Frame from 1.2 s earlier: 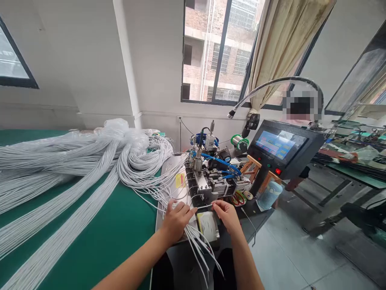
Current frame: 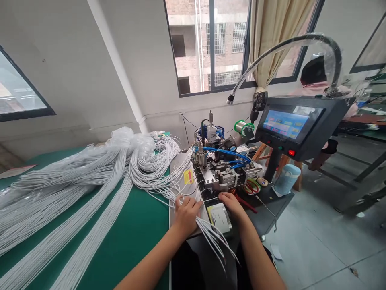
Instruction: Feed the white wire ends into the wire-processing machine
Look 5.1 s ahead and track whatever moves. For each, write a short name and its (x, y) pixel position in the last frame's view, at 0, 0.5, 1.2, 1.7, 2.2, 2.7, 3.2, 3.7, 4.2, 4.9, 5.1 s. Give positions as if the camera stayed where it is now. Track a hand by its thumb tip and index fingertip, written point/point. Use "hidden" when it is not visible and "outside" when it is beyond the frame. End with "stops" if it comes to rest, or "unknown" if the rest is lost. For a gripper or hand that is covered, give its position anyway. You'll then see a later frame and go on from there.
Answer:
bunch of white wires: (205, 226) (204, 229) (206, 238) (208, 239) (203, 242) (205, 237) (206, 234) (205, 229) (206, 227) (204, 227) (202, 227)
single white wire: (210, 200) (205, 190) hidden hidden hidden hidden hidden hidden hidden hidden hidden
single white wire: hidden hidden (220, 225) (221, 231) (223, 218) (222, 213) (221, 210) (213, 199) (211, 199) (205, 190) hidden
left hand: (196, 209)/(203, 204) (197, 206)/(202, 198) (205, 220)/(212, 217) (210, 227)/(215, 217) (211, 231)/(216, 216) (207, 219)/(209, 215) (204, 216)/(212, 210) (198, 210)/(207, 202) (196, 209)/(205, 202) (198, 206)/(204, 199) (197, 206)/(205, 199)
right hand: (218, 196)/(221, 201) (229, 203)/(230, 211) (229, 230)/(234, 238) (234, 234)/(226, 226) (236, 214)/(232, 214) (241, 205)/(237, 203) (236, 205)/(231, 205) (221, 198)/(221, 200) (218, 196)/(222, 201) (229, 202)/(231, 211) (224, 227)/(226, 234)

